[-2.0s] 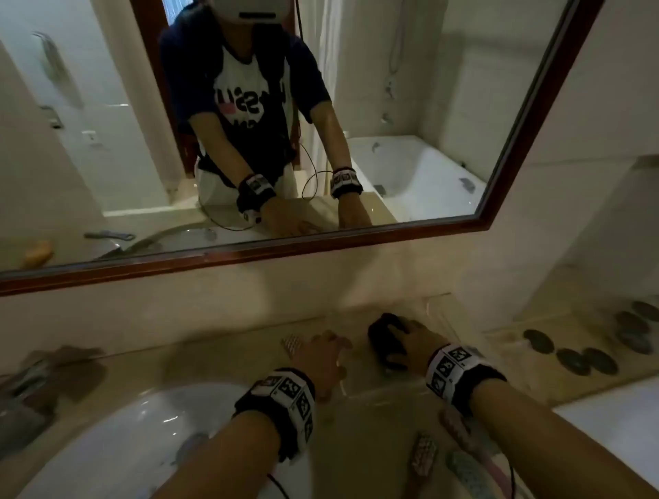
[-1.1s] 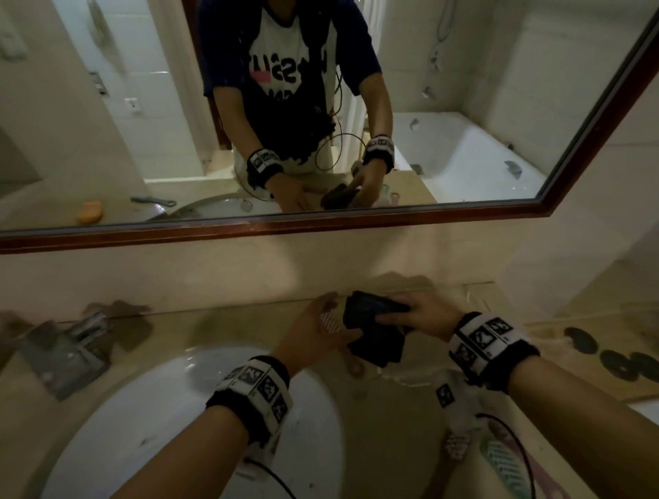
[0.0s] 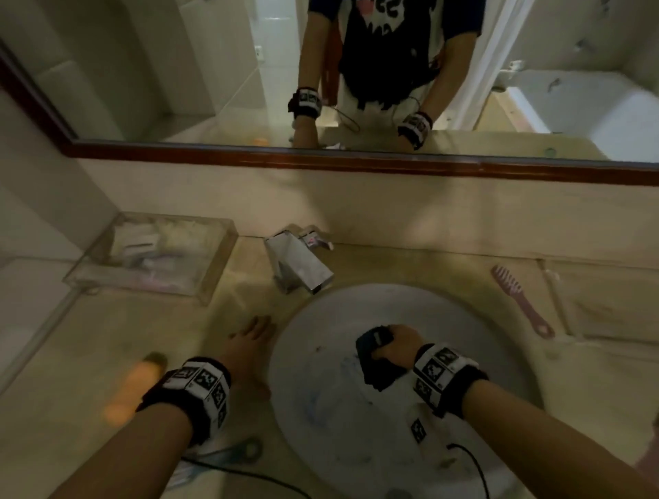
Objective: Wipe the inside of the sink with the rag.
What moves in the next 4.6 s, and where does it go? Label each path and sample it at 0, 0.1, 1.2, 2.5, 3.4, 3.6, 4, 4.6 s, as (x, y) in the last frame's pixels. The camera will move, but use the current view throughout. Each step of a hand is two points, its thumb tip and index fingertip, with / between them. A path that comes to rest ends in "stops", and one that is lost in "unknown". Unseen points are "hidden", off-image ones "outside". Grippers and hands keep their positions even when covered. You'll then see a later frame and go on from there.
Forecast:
dark rag: (376, 357) (362, 350) (294, 367) (300, 385) (299, 408) (304, 391) (302, 420) (339, 463)
left hand: (275, 389)/(273, 315) (263, 400)/(272, 319) (268, 399)/(272, 313) (267, 403)/(272, 314) stops
right hand: (370, 352)/(378, 349) (355, 346)/(363, 348) (291, 365)/(289, 363) (299, 386)/(301, 380) (304, 415)/(295, 393) (310, 395)/(300, 366) (305, 424)/(294, 400) (340, 470)/(327, 452)

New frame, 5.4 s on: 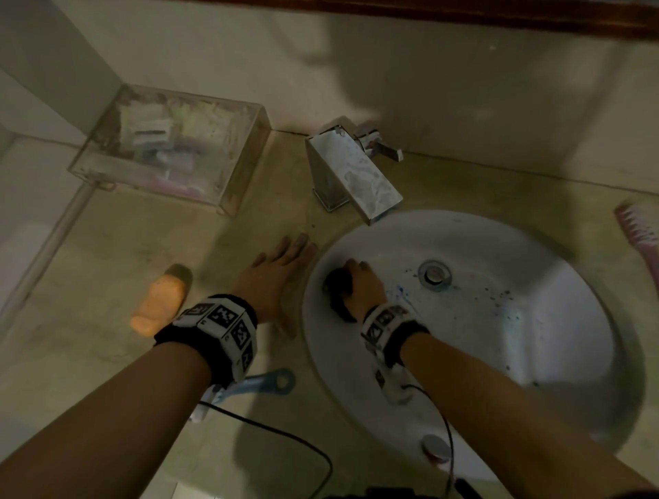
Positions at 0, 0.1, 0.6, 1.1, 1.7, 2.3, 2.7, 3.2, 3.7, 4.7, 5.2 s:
dark rag: (338, 290) (349, 276) (343, 280) (416, 250) (359, 310) (343, 308) (385, 267) (393, 290) (384, 281) (395, 377) (452, 333)
left hand: (299, 338)/(312, 240) (298, 337)/(312, 239) (298, 338)/(313, 239) (299, 339)/(311, 237) (299, 339)/(309, 234) (305, 327)/(311, 236) (299, 336)/(312, 238) (297, 340)/(312, 237) (299, 338)/(313, 237) (299, 340)/(314, 236) (426, 348)/(441, 286)
right hand: (340, 290)/(342, 267) (349, 269)/(357, 258) (345, 277)/(355, 251) (413, 254)/(433, 228) (361, 310)/(353, 303) (354, 305)/(339, 302) (387, 276)/(379, 256) (396, 289)/(387, 277) (386, 281)/(380, 264) (395, 364)/(389, 362) (470, 329)/(463, 313)

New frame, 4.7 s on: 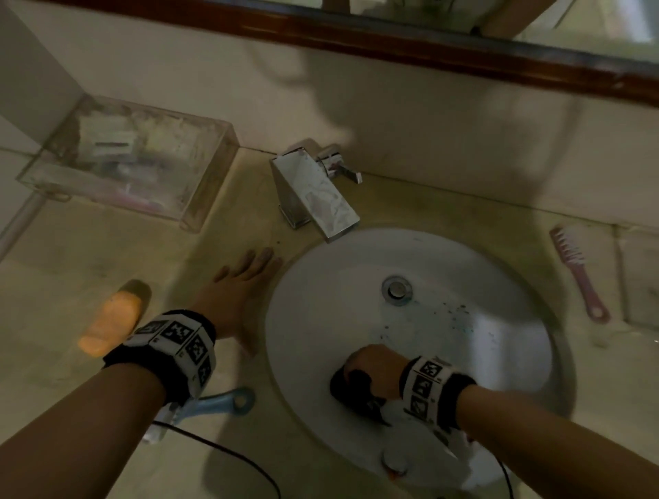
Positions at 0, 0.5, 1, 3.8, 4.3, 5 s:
dark rag: (356, 392) (405, 347) (416, 367) (418, 369) (432, 423) (458, 418)
left hand: (260, 358)/(277, 254) (379, 362)/(395, 302) (410, 380)/(412, 350) (410, 359)/(404, 355) (430, 414)/(416, 412) (450, 415)/(435, 413)
right hand: (357, 379)/(351, 378) (422, 343)/(416, 328) (453, 355)/(450, 341) (574, 412)/(551, 338) stops

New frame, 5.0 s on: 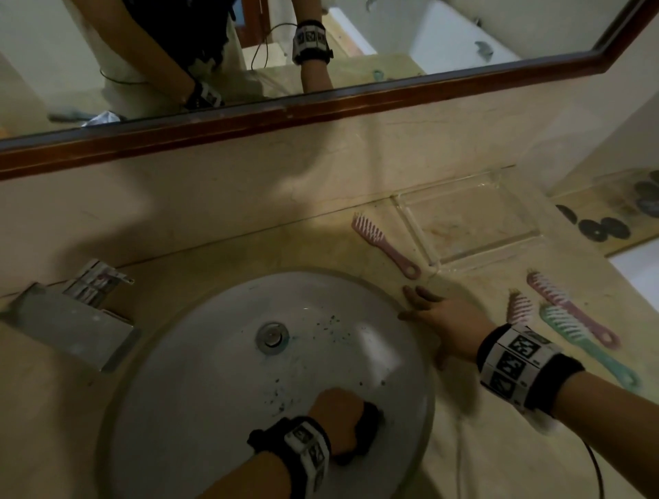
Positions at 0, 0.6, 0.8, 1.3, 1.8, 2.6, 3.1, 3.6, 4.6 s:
dark rag: (366, 427) (387, 410) (376, 378) (388, 369) (421, 377) (319, 290) (397, 363) (342, 304) (362, 338)
left hand: (359, 429)/(345, 438) (373, 414)/(367, 417) (370, 382)/(362, 385) (375, 380)/(373, 366) (414, 374)/(401, 380) (315, 292)/(315, 305) (381, 396)/(373, 389) (319, 342)/(327, 319) (364, 352)/(368, 350)
right hand: (435, 364)/(394, 310) (438, 364)/(393, 309) (438, 361)/(394, 308) (434, 361)/(394, 309) (429, 348)/(393, 307) (428, 357)/(391, 309) (427, 351)/(391, 308) (426, 354)/(389, 307) (430, 360)/(391, 308)

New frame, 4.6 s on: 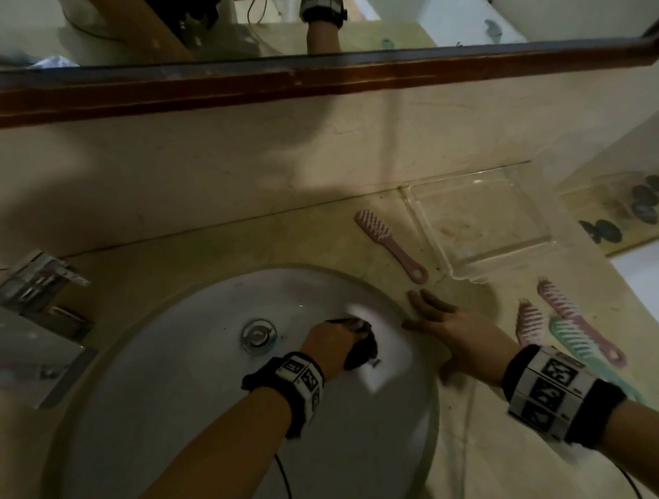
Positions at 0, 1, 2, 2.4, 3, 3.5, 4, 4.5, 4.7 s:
dark rag: (359, 345) (359, 401) (296, 343) (287, 360) (246, 417) (186, 389) (280, 377) (248, 302) (224, 322)
left hand: (362, 362)/(366, 358) (362, 413)/(345, 405) (290, 344)/(288, 339) (277, 357)/(284, 353) (233, 440)/(211, 372) (183, 400)/(147, 346) (87, 454)/(69, 384) outside/(64, 372) outside/(66, 370)
right hand: (436, 376)/(395, 315) (434, 377)/(394, 317) (431, 371)/(391, 316) (387, 365)/(369, 304) (252, 407)/(245, 390) (154, 417)/(134, 343) (256, 391)/(269, 348) (250, 319)/(261, 284) (225, 326)/(231, 303)

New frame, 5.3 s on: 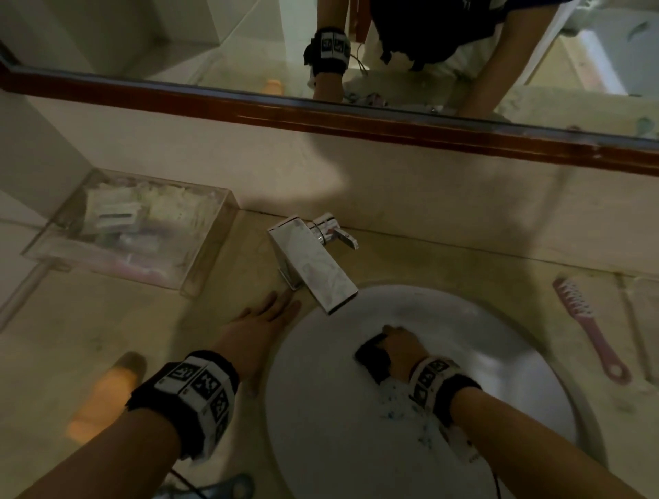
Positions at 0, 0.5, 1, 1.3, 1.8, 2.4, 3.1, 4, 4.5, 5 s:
dark rag: (374, 358) (367, 361) (370, 466) (358, 424) (375, 422) (383, 375) (418, 422) (428, 355) (444, 360) (444, 367)
left hand: (268, 390)/(297, 295) (269, 397)/(298, 294) (269, 391)/(298, 293) (275, 374)/(298, 291) (267, 390)/(297, 295) (269, 394)/(297, 294) (267, 400)/(297, 294) (267, 395)/(296, 293) stops
right hand: (383, 360)/(384, 334) (371, 366)/(367, 348) (377, 461)/(363, 440) (369, 413)/(362, 393) (375, 398)/(376, 387) (378, 369)/(383, 357) (413, 412)/(407, 392) (411, 356)/(409, 334) (443, 356)/(449, 360) (436, 338)/(450, 344)

